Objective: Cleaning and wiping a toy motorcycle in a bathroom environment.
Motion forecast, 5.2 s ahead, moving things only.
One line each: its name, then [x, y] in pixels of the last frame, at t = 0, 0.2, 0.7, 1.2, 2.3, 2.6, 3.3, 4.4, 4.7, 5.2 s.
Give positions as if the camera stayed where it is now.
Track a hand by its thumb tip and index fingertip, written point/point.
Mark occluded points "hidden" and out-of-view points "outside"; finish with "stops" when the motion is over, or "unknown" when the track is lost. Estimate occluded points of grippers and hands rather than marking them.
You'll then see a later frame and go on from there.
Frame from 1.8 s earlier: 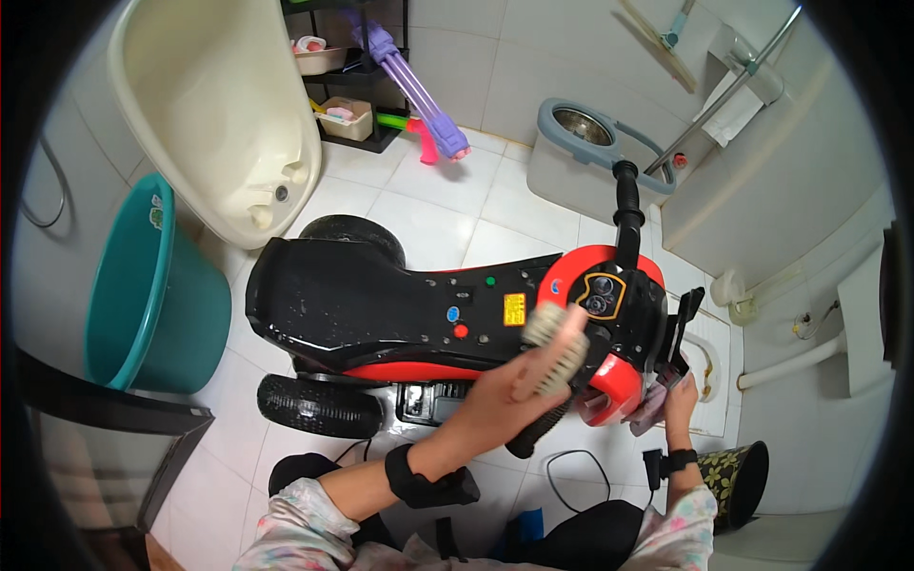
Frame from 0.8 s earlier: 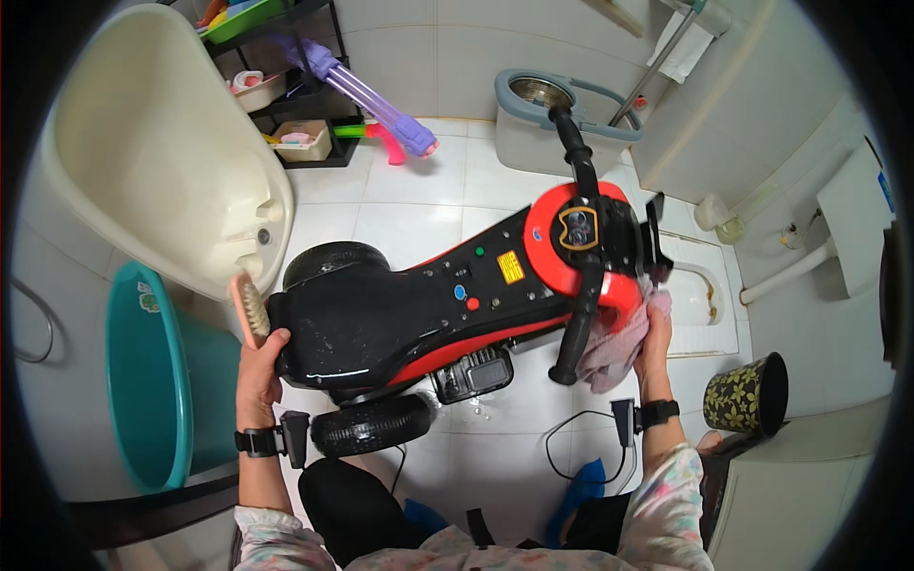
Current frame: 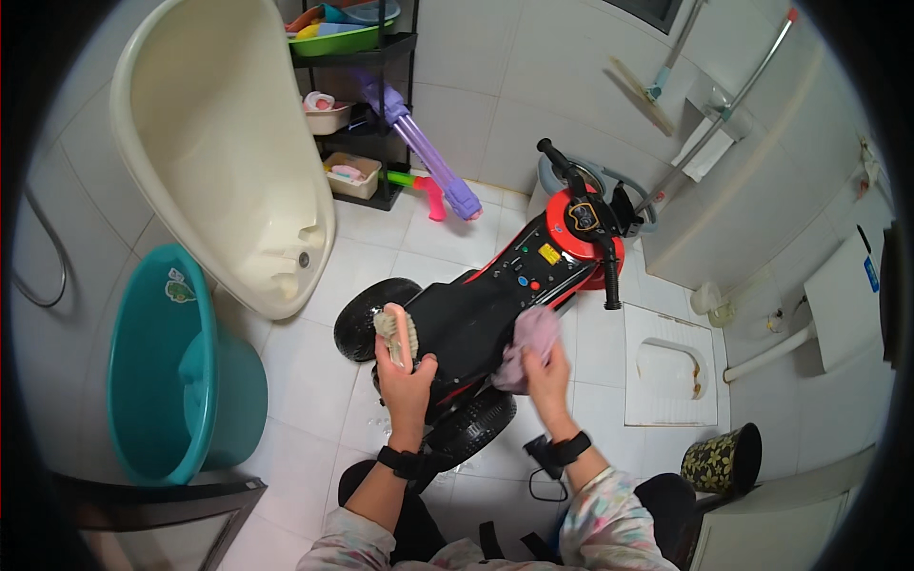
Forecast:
peach-handled scrub brush: [398, 337] [406, 332] [393, 339] [438, 301] [446, 359] [456, 338] [398, 302] [411, 302] [398, 302] [394, 307]
pink cloth: [528, 347] [542, 303] [473, 321] [466, 335] [480, 300] [501, 285] [468, 302] [466, 312] [476, 324] [563, 309]
left hand: [427, 355]/[385, 327] [435, 354]/[393, 324] [426, 353]/[388, 332] [425, 322]/[407, 295] [436, 378]/[433, 337] [450, 371]/[442, 339] [399, 329]/[385, 322] [410, 329]/[397, 323] [400, 329]/[384, 322] [394, 335]/[378, 329]
right hand: [527, 349]/[537, 336] [532, 290]/[546, 273] [468, 331]/[467, 309] [457, 383]/[461, 357] [494, 342]/[487, 326] [506, 325]/[501, 306] [451, 335]/[443, 305] [472, 342]/[465, 306] [493, 386]/[489, 354] [573, 298]/[576, 291]

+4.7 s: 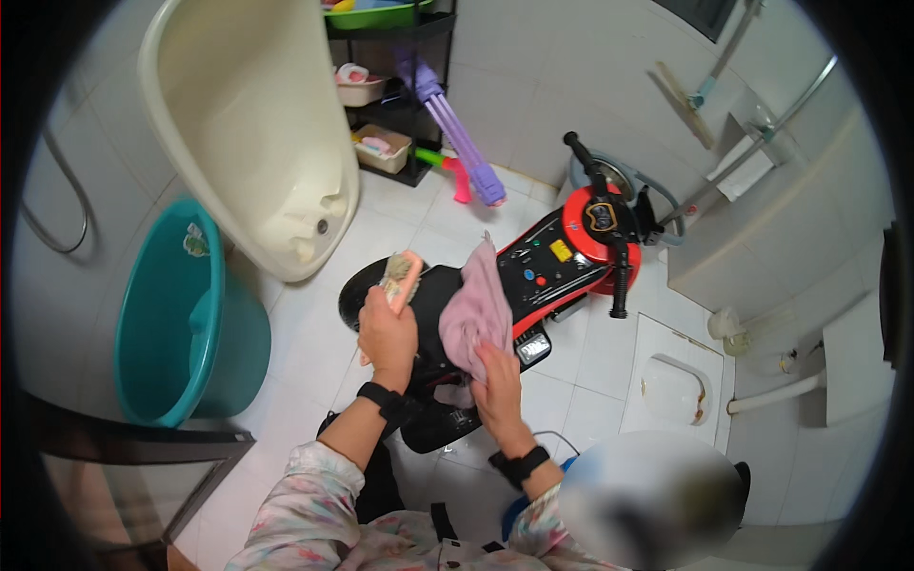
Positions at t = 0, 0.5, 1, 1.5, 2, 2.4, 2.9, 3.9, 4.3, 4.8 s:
red and black toy motorcycle: [507, 297] [511, 293] [512, 296] [520, 296] [520, 296] [520, 296] [520, 296] [519, 299] [523, 302] [561, 352]
peach-handled scrub brush: [401, 281] [397, 285] [368, 289] [369, 287] [368, 287] [368, 291] [386, 286] [406, 285] [396, 289] [488, 395]
pink cloth: [476, 314] [571, 312] [544, 346] [538, 350] [526, 359] [517, 383] [533, 404] [527, 367] [478, 307] [555, 343]
left hand: [399, 307]/[384, 298] [393, 313]/[377, 305] [375, 317]/[359, 306] [378, 313]/[365, 309] [380, 314]/[367, 307] [380, 315]/[365, 307] [395, 309]/[383, 304] [412, 307]/[394, 304] [410, 307]/[402, 301] [503, 421]/[483, 406]
right hand: [483, 378]/[484, 345] [581, 303]/[587, 296] [578, 329]/[591, 319] [519, 370]/[520, 351] [512, 381]/[530, 362] [510, 388]/[505, 366] [537, 399]/[544, 385] [540, 344]/[542, 323] [448, 331]/[456, 303] [542, 352]/[548, 322]

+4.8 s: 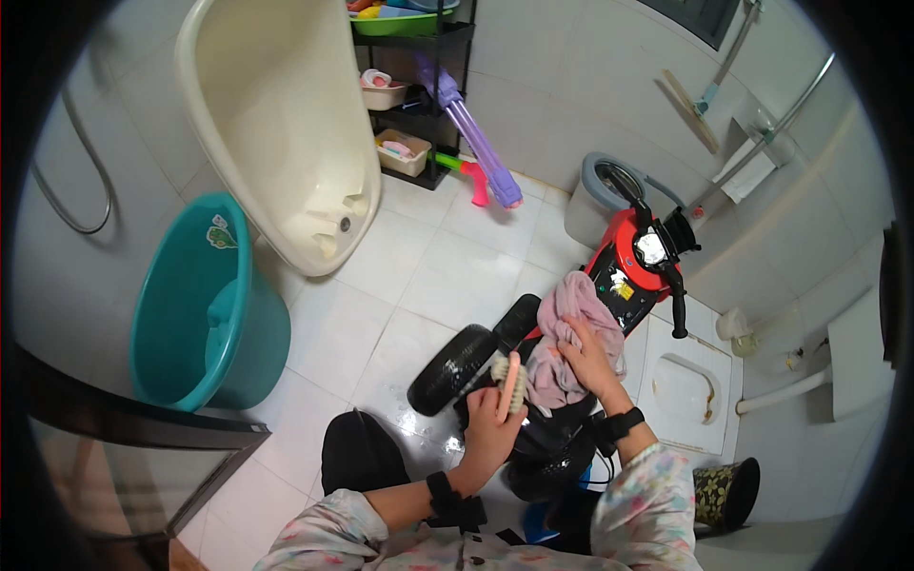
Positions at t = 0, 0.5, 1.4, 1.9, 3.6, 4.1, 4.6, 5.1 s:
red and black toy motorcycle: [578, 343] [598, 354] [607, 349] [606, 351] [607, 348] [607, 348] [597, 340] [598, 350]
peach-handled scrub brush: [510, 385] [580, 401] [504, 348] [450, 428] [517, 328] [551, 375] [564, 445] [547, 386]
pink cloth: [571, 335] [574, 360] [557, 358] [533, 361] [544, 366] [576, 381] [556, 333] [568, 357]
left hand: [525, 409]/[505, 396] [563, 411]/[568, 378] [493, 366]/[493, 342] [444, 425]/[446, 403] [536, 379]/[533, 322] [547, 402]/[559, 366] [544, 449]/[544, 434] [534, 401]/[549, 384]
right hand: [559, 344]/[564, 316] [543, 465]/[591, 417] [510, 465]/[527, 421] [499, 469]/[517, 428] [510, 456]/[530, 414] [587, 417]/[604, 394] [586, 374]/[593, 347] [578, 415]/[599, 371]

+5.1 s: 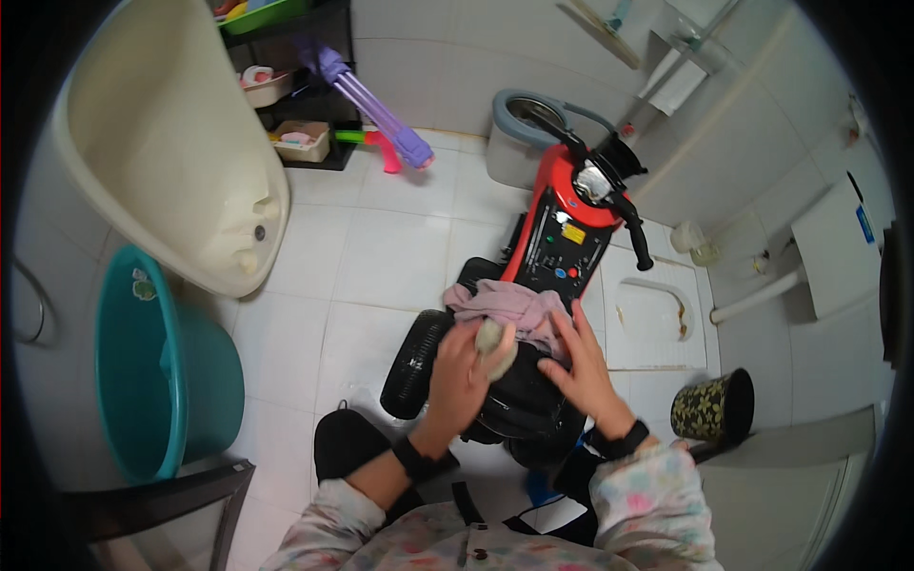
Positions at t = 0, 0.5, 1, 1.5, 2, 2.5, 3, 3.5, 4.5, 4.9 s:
red and black toy motorcycle: [546, 293] [562, 297] [590, 313] [609, 321] [621, 321] [621, 319] [626, 322] [624, 321] [625, 332] [628, 330]
peach-handled scrub brush: [496, 347] [505, 298] [476, 270] [540, 358] [540, 362] [544, 332] [519, 310] [558, 348] [556, 384] [549, 342]
pink cloth: [511, 310] [522, 308] [448, 308] [514, 333] [521, 346] [515, 320] [461, 328] [521, 323] [512, 338] [517, 349]
left hand: [485, 366]/[497, 345] [484, 308]/[484, 289] [451, 291]/[447, 270] [505, 363]/[521, 354] [523, 373]/[533, 367] [511, 334]/[530, 324] [487, 324]/[503, 313] [518, 337]/[539, 318] [514, 370]/[534, 372] [510, 353]/[527, 354]
right hand: [538, 370]/[549, 319] [538, 444]/[541, 405] [593, 454]/[594, 431] [638, 478]/[639, 452] [607, 445]/[619, 392] [623, 428]/[621, 389] [620, 430]/[619, 394] [617, 430]/[618, 393] [617, 441]/[621, 406] [620, 438]/[623, 403]

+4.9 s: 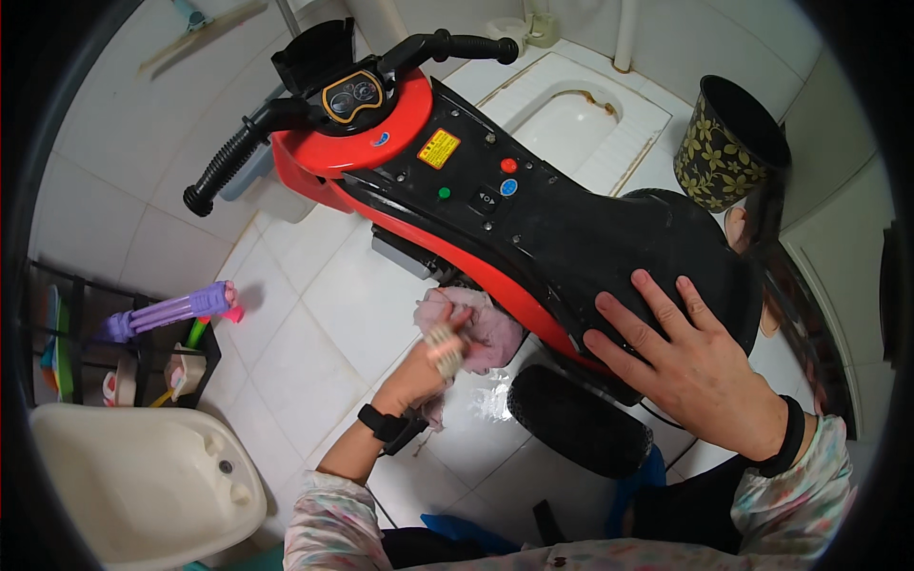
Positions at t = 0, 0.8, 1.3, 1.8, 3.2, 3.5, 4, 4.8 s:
red and black toy motorcycle: [514, 221] [503, 224] [511, 220] [497, 209] [503, 213] [507, 202] [517, 190] [546, 218]
peach-handled scrub brush: [444, 347] [361, 383] stops
pink cloth: [474, 331] [455, 337] [479, 328] [474, 321] [457, 297] [408, 275] [452, 294] [465, 359]
left hand: [458, 361]/[473, 344] [405, 321]/[401, 312] [467, 311]/[463, 286] [468, 310]/[462, 275] [458, 293]/[463, 270] [363, 250]/[362, 239] [500, 274]/[486, 245] [578, 365]/[584, 357]
right hand: [648, 374]/[601, 335] [652, 368]/[599, 333] [651, 371]/[604, 336] [634, 362]/[587, 324] [647, 360]/[593, 323] [650, 354]/[597, 313] [643, 345]/[596, 300] [679, 388]/[636, 329]

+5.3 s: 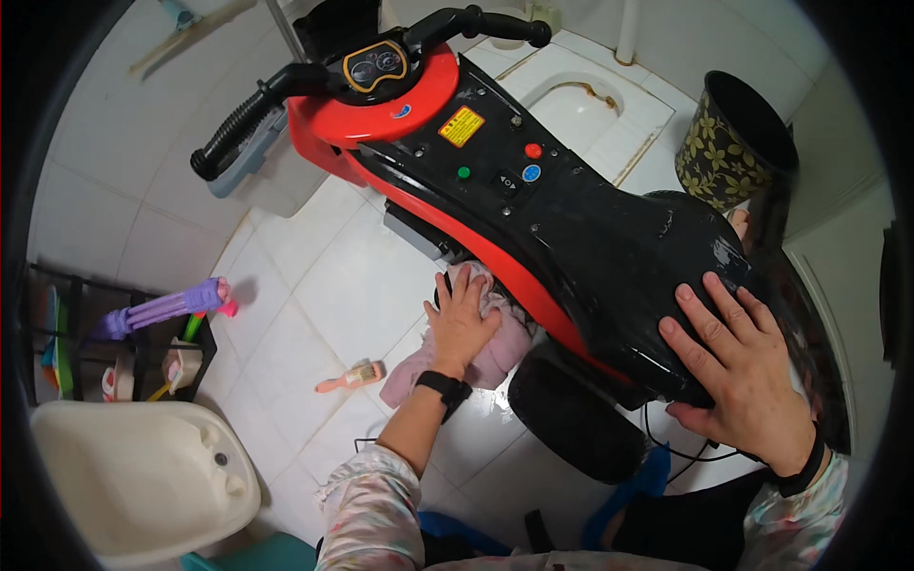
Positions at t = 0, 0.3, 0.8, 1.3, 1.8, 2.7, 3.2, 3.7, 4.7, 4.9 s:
red and black toy motorcycle: [531, 214] [535, 220] [497, 290] [468, 293] [494, 284] [493, 304] [468, 310] [433, 309] [420, 295] [410, 293]
pink cloth: [471, 343] [470, 347] [460, 388] [443, 388] [441, 385] [444, 400] [438, 405] [447, 431] [430, 371] [397, 381]
left hand: [490, 313]/[480, 286] [475, 317]/[472, 298] [465, 370]/[457, 358] [455, 369]/[433, 351] [475, 378]/[465, 349] [497, 413]/[503, 382] [465, 405]/[458, 372] [425, 412]/[404, 387] [455, 386]/[420, 338] [331, 344]/[285, 303]
right hand: [692, 405]/[677, 330] [751, 290]/[736, 236] [745, 318]/[721, 297] [713, 291]/[694, 293] [733, 269]/[705, 274] [730, 291]/[712, 286] [715, 302]/[698, 296] [688, 299]/[674, 289] [655, 296]/[644, 289] [650, 297]/[639, 287]

